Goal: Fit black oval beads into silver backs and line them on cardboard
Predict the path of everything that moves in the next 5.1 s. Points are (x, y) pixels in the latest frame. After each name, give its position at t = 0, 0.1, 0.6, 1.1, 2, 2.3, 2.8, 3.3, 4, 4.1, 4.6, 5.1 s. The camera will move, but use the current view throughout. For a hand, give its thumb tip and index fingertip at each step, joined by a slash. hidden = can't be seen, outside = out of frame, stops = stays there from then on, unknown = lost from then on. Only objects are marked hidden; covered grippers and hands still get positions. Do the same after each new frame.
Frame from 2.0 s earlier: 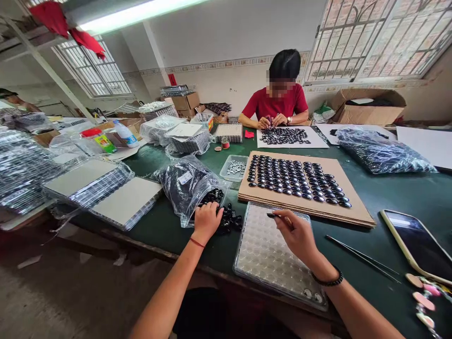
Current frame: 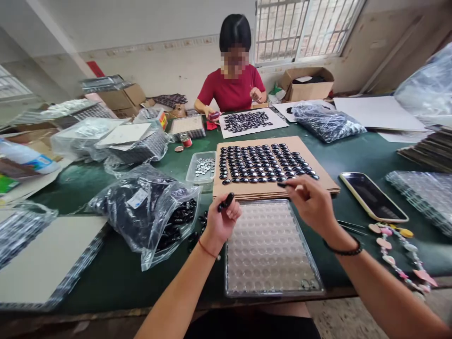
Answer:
wooden pick-up stick: (300, 189) (317, 165) (306, 140) (300, 142) (316, 157) (286, 195) (291, 237) (329, 279) (269, 209) (270, 206) (273, 213) (278, 209)
black oval bead: (282, 185) (297, 162) (298, 149) (295, 150) hidden hidden hidden hidden hidden hidden hidden hidden
black oval bead: (229, 200) (236, 207) (251, 217) (268, 231) (221, 200) hidden hidden hidden (212, 213) (226, 205) (234, 211) (242, 216)
left hand: (230, 194)/(226, 209) (236, 201)/(232, 215) (251, 213)/(244, 221) (270, 228)/(258, 233) (222, 200)/(224, 196) (210, 212)/(212, 209) (210, 212)/(212, 208) (211, 215)/(213, 210) (221, 211)/(221, 211) (238, 205)/(235, 207) (255, 216)/(257, 208) (254, 212)/(251, 220)
right hand: (288, 187)/(284, 184) (302, 164)/(298, 162) (302, 149)/(301, 148) (298, 149)/(296, 149) (317, 143)/(301, 152) (288, 178)/(279, 195) (284, 241)/(285, 245) (316, 279)/(325, 293) (260, 216)/(265, 222) (261, 210)/(264, 217) (263, 212)/(266, 219) (265, 208)/(267, 217)

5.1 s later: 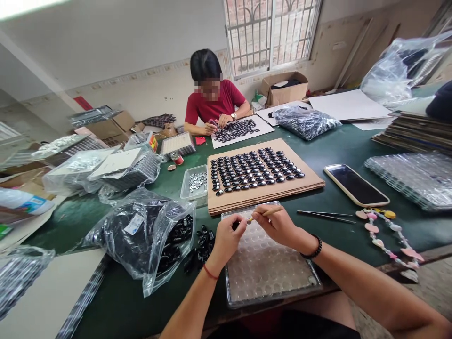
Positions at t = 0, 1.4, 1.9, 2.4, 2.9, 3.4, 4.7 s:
wooden pick-up stick: (267, 213) (274, 207) (269, 219) (269, 222) (267, 197) (260, 198) (285, 142)
black oval bead: (236, 225) (232, 220) (243, 222) (242, 220) (245, 223) (249, 210) (278, 149)
silver oval bead back: (249, 221) (245, 214) (246, 220) (245, 220) (245, 223) (249, 211) (278, 149)
left hand: (246, 219)/(245, 228) (242, 215)/(242, 218) (252, 223)/(249, 215) (251, 222)/(251, 216) (253, 224)/(252, 219) (233, 224)/(230, 214) (204, 227)/(206, 224)
right hand: (254, 214)/(258, 222) (260, 208)/(259, 215) (253, 218)/(255, 225) (252, 222)/(255, 228) (257, 202)/(259, 213) (255, 210)/(254, 210) (280, 149)/(278, 148)

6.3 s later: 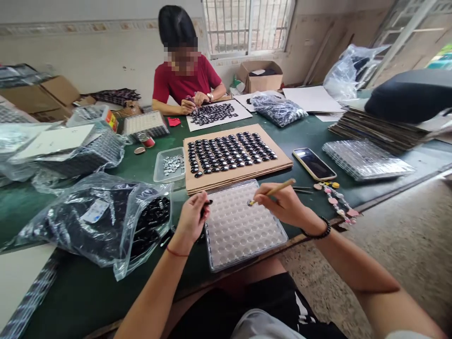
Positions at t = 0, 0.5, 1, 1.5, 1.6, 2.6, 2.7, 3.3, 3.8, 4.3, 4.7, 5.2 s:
wooden pick-up stick: (273, 191) (243, 196) (243, 197) (241, 196) (241, 196) (249, 192) (249, 191) (250, 195) (246, 200) stops
black oval bead: (210, 202) (211, 208) (215, 210) (210, 207) (210, 207) (189, 190) (198, 203) (221, 204) stops
silver oval bead back: (250, 202) (236, 203) (224, 203) (219, 199) (219, 198) (220, 193) (220, 194) (225, 198) (226, 202) stops
left hand: (208, 193)/(207, 201) (222, 203)/(222, 202) (223, 204)/(223, 210) (215, 198)/(214, 205) (214, 197)/(213, 204) (187, 181)/(189, 186) (200, 187)/(201, 191) (231, 207)/(228, 200) stops
right hand: (257, 197)/(258, 204) (227, 205)/(231, 207) (227, 206)/(230, 207) (228, 202)/(228, 203) (229, 200)/(229, 202) (236, 195)/(234, 196) (235, 196)/(234, 197) (236, 199)/(235, 201) (233, 202)/(234, 206) stops

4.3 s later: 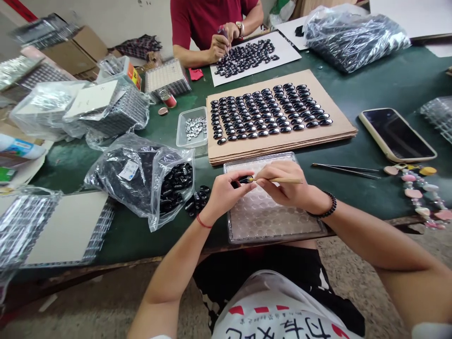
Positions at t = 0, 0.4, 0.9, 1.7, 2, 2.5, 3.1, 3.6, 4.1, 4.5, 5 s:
wooden pick-up stick: (279, 180) (278, 183) (279, 179) (270, 157) (263, 157) (255, 162) (306, 76) (306, 61) (296, 72) (303, 60) (265, 152)
black oval bead: (244, 180) (244, 180) (245, 179) (245, 184) (244, 180) (250, 175) (291, 93) (299, 76) (293, 83) hidden hidden
black oval bead: hidden hidden hidden hidden hidden hidden hidden hidden (226, 168) (226, 166) (207, 158)
silver oval bead back: (249, 179) (249, 179) (249, 179) (245, 184) (244, 180) (268, 135) (291, 93) (299, 76) (293, 83) hidden hidden
left hand: (257, 184)/(255, 175) (256, 183)/(254, 174) (257, 183)/(256, 174) (258, 187)/(260, 181) (257, 185)/(257, 174) (253, 178)/(248, 171) (212, 166)/(212, 155) (225, 168)/(219, 158) (229, 162)/(226, 166) (227, 162)/(226, 164) (216, 158)/(214, 156)
right hand: (259, 183)/(260, 187) (258, 185)/(258, 186) (260, 183)/(260, 186) (264, 156)/(267, 173) (251, 179)/(251, 173) (257, 177)/(243, 163) (297, 98)/(292, 95) (302, 78)/(299, 76) (298, 77)/(297, 80) (296, 68)/(294, 80) (269, 154)/(264, 156)

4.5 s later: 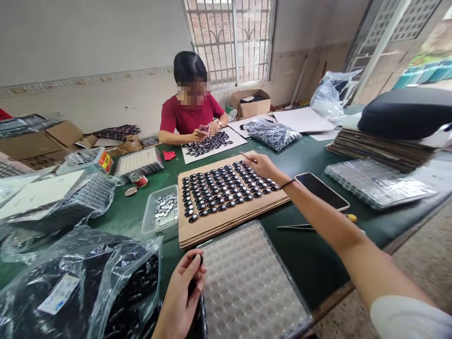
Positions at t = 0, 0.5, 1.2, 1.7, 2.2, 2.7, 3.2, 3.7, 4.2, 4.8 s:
wooden pick-up stick: (248, 157) (237, 231) (242, 220) (262, 197) (274, 191) (273, 198) (279, 190) (255, 220) (255, 224) (264, 214)
clear plastic dimpled tray: (249, 285) (249, 285) (251, 290) (238, 245) (265, 150) (242, 157) (226, 176) (204, 224) (212, 232) (211, 236)
grey square cardboard sheet: (249, 285) (249, 285) (249, 285) (249, 285) (249, 285) (246, 281) outside (128, 301) (205, 261) (210, 239)
black oval bead: (200, 260) (179, 251) hidden hidden hidden hidden hidden hidden hidden hidden
left hand: (200, 256)/(200, 254) (190, 248)/(188, 244) (196, 254)/(199, 249) (202, 256)/(204, 248) (210, 255)/(209, 254) (198, 256)/(190, 246) (126, 262)/(127, 267) unknown
right hand: (245, 162)/(246, 167) (241, 233)/(237, 235) (247, 224)/(250, 227) (252, 207)/(255, 212) (258, 196)/(261, 201) (259, 195)/(263, 202) (267, 191)/(268, 197) (242, 225)/(244, 231) (238, 234)/(241, 235) (246, 223)/(243, 221)

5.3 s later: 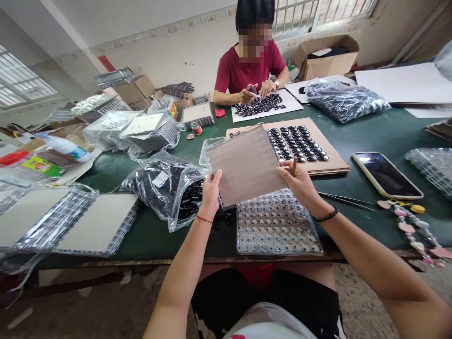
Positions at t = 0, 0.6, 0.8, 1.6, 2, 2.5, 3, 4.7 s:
clear plastic dimpled tray: (247, 165) (249, 164) (246, 164) (248, 165) (247, 163) (242, 163) (250, 154) (92, 235)
grey square cardboard sheet: (247, 167) (249, 165) (246, 165) (247, 166) (247, 164) (241, 163) (249, 154) (89, 230)
left hand: (221, 171)/(221, 172) (226, 173)/(225, 170) (224, 173)/(222, 171) (226, 174)/(223, 172) (225, 173)/(222, 172) (220, 172)/(218, 171) (228, 176)/(227, 176) (93, 255)/(54, 272)

